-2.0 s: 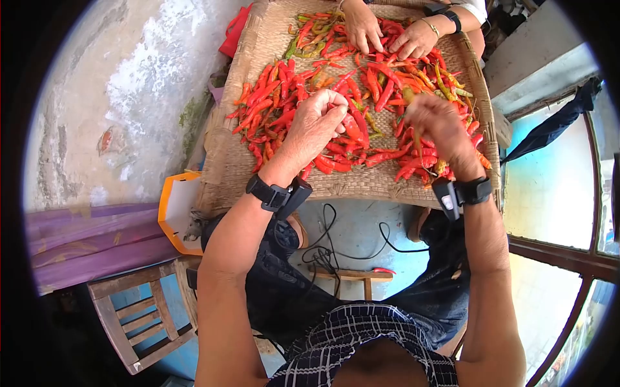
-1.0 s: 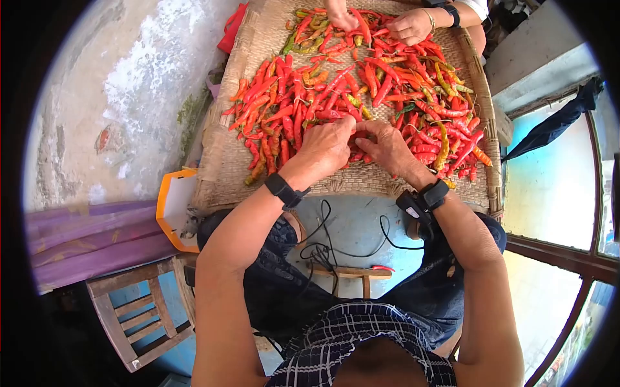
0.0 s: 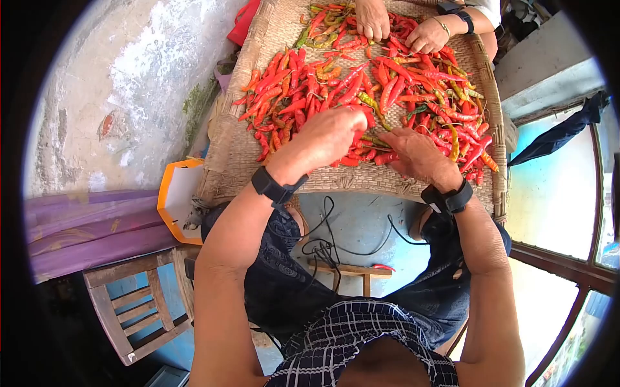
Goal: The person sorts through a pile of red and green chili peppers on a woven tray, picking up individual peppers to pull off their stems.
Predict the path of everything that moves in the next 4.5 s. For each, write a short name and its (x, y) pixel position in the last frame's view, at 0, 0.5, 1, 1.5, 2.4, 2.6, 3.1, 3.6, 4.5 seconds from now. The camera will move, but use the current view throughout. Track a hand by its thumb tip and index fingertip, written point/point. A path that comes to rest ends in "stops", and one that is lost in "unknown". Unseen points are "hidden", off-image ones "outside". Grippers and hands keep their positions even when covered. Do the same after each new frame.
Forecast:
bunch of red chili peppers: hidden hidden hidden hidden hidden hidden (381, 142) (378, 114) (361, 93)
red chili pepper: hidden hidden hidden hidden hidden hidden hidden (393, 141) (381, 144)
left hand: (355, 138)/(362, 121) (348, 148)/(356, 132) (333, 102)/(327, 89) (377, 135)/(387, 122) (380, 112)/(384, 96) (360, 137)/(372, 126) (358, 142)/(366, 138) (372, 127)/(365, 116) (365, 112)/(358, 99)
right hand: (399, 156)/(383, 135) (411, 121)/(411, 112) (452, 93)/(452, 86) (472, 94)/(470, 103) (466, 99)/(458, 97) (413, 133)/(418, 114) (394, 140)/(391, 125) (430, 116)/(434, 92) (398, 156)/(393, 149)

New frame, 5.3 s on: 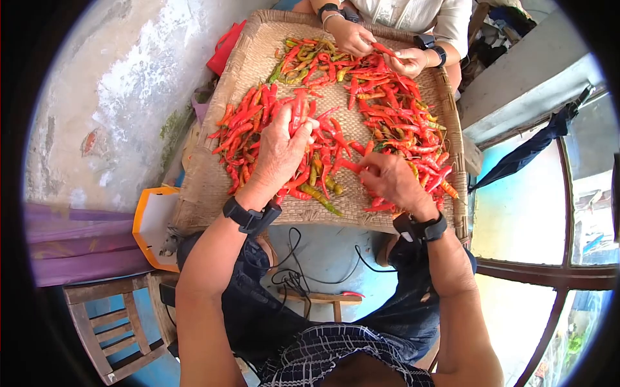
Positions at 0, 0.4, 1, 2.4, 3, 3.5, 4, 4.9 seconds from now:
bunch of red chili peppers: (299, 112) (308, 118) (325, 142) hidden hidden hidden hidden hidden
red chili pepper: (353, 166) (418, 124) hidden hidden hidden hidden hidden hidden
orange-red chili pepper: (368, 149) (368, 149) (371, 129) hidden hidden hidden hidden hidden
bunch of red chili peppers: hidden hidden hidden hidden (331, 155) (338, 186) (319, 149) (327, 148)
left hand: (309, 125)/(304, 104) (320, 131)/(316, 129) (338, 151)/(334, 147) (323, 190)/(325, 182) (331, 159)/(322, 152) (346, 158)/(354, 162) (343, 159)/(345, 158) (347, 156)/(354, 163)
right hand: (366, 177)/(366, 172) (425, 134)/(429, 126) (365, 155)/(365, 167) (360, 165)/(361, 141) (366, 150)/(371, 144) (351, 177)/(350, 173) (406, 128)/(392, 132) (341, 177)/(335, 180)

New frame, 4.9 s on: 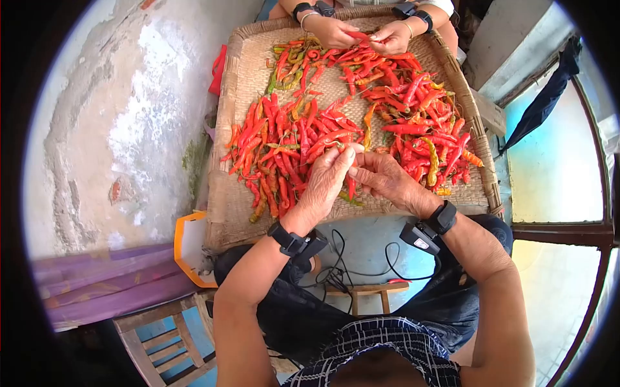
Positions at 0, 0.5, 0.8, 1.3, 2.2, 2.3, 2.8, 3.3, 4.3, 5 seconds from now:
bunch of red chili peppers: hidden hidden hidden hidden hidden (339, 158) (320, 136) (298, 124) (312, 134) (312, 132)
left hand: (349, 148)/(361, 153) (350, 148)/(345, 127) (368, 144)/(353, 110) (343, 170)/(347, 155) (329, 163)/(341, 148) (326, 159)/(340, 144) (320, 137)/(318, 122) (310, 128)/(303, 112) (314, 125)/(307, 113) (327, 139)/(329, 125)
right hand: (349, 170)/(347, 174) (417, 109)/(408, 116) (410, 107)/(404, 108) (381, 131)/(380, 122) (426, 111)/(426, 104) (425, 113)/(425, 99) (357, 174)/(348, 160) (410, 122)/(409, 111) (355, 161)/(358, 157) (409, 108)/(403, 116)

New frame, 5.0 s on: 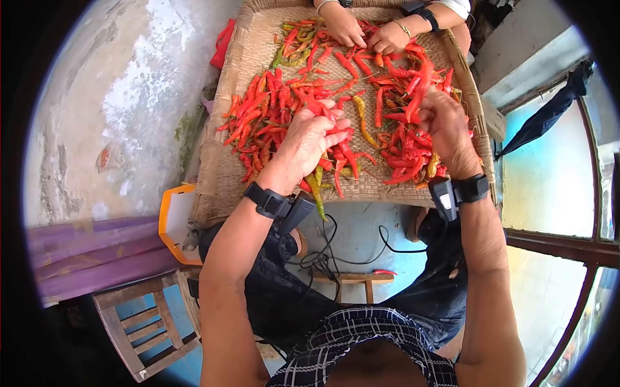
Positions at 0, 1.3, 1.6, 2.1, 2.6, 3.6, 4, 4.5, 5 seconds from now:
slender yellow chili pepper: (362, 120) (362, 120) (362, 120) (362, 120) (362, 120) (362, 120) (362, 120) (360, 116) (431, 72)
bunch of red chili peppers: (318, 108) (351, 137) hidden hidden hidden hidden hidden hidden hidden
left hand: (333, 116)/(335, 103) (367, 148)/(369, 154) (351, 152)/(351, 140) (332, 165)/(342, 156) (329, 137)/(337, 127) (332, 137)/(331, 129) (327, 144)/(328, 133) (327, 150)/(329, 139) (325, 127)/(322, 115)
right hand: (420, 96)/(413, 103) (367, 137)/(366, 141) (404, 100)/(399, 109) (352, 165)/(354, 152) (434, 90)/(424, 95) (424, 103)/(421, 108) (442, 89)/(443, 82) (376, 152)/(370, 147) (441, 98)/(438, 84)

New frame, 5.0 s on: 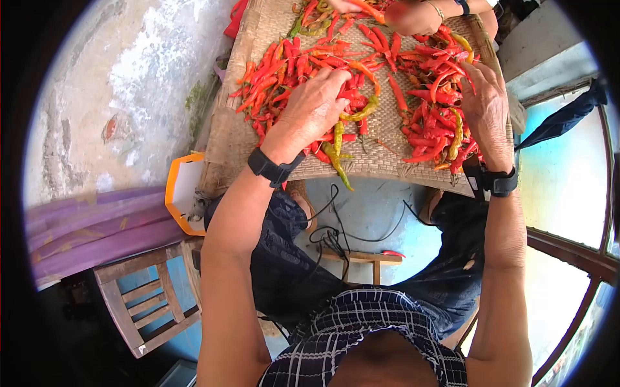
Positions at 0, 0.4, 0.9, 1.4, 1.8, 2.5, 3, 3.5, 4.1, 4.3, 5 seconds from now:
long green chili pepper: (338, 166) (338, 166) (351, 86) (345, 61) (348, 70) (447, 49) stops
slender yellow chili pepper: (465, 46) (463, 68) (463, 68) (463, 68) hidden hidden hidden hidden hidden hidden hidden
wrinkled yellow-green chili pepper: (362, 111) (362, 111) (411, 108) (450, 61) (450, 61) hidden hidden hidden hidden hidden hidden
curved yellow-green chili pepper: (338, 137) (342, 119) (347, 94) (377, 101) (433, 55) (435, 71) stops
bunch of red chili peppers: hidden hidden hidden hidden hidden hidden (357, 117) (347, 88) (334, 81) (339, 80) (354, 86)
left hand: (346, 96)/(344, 83) (331, 149)/(343, 145) (355, 107)/(353, 101) (355, 85)/(362, 83) (358, 90)/(360, 92) (361, 140)/(357, 126) (350, 137)/(353, 125) (356, 99)/(353, 93) (348, 83)/(344, 81) (350, 83)/(346, 82) (364, 91)/(363, 87)
right hand: (469, 78)/(466, 63) (379, 127)/(367, 110) (414, 103)/(416, 112) (420, 99)/(423, 72) (442, 88)/(445, 81) (462, 71)/(467, 50) (394, 132)/(390, 128) (424, 84)/(419, 83) (407, 114)/(410, 115) (435, 103)/(435, 108) (373, 129)/(370, 119)

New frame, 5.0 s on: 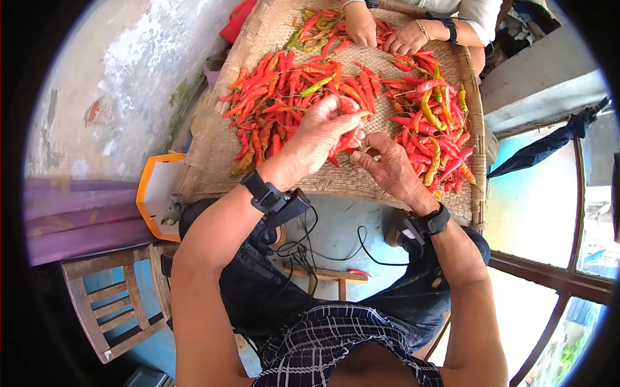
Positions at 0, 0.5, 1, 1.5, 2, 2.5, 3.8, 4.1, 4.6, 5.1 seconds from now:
bunch of red chili peppers: (348, 109) (336, 105) (351, 110) (355, 124) (379, 127) hidden hidden hidden hidden hidden
bunch of long red chili peppers: hidden hidden hidden hidden hidden hidden (363, 124) (359, 122) (332, 101) (343, 116)
left hand: (357, 115)/(356, 111) (341, 109)/(344, 99) (357, 119)/(358, 112) (358, 122)/(362, 120) (362, 130)/(362, 112) (336, 137)/(358, 121) (372, 119)/(373, 119) (364, 108)/(365, 109) (334, 91)/(336, 87) (358, 151)/(360, 147)
right hand: (358, 152)/(356, 142) (453, 107)/(441, 106) (446, 110)/(435, 108) (404, 121)/(400, 129) (365, 148)/(366, 154) (401, 120)/(391, 118) (374, 141)/(373, 118) (375, 139)/(371, 130) (428, 109)/(416, 110) (461, 110)/(448, 105)

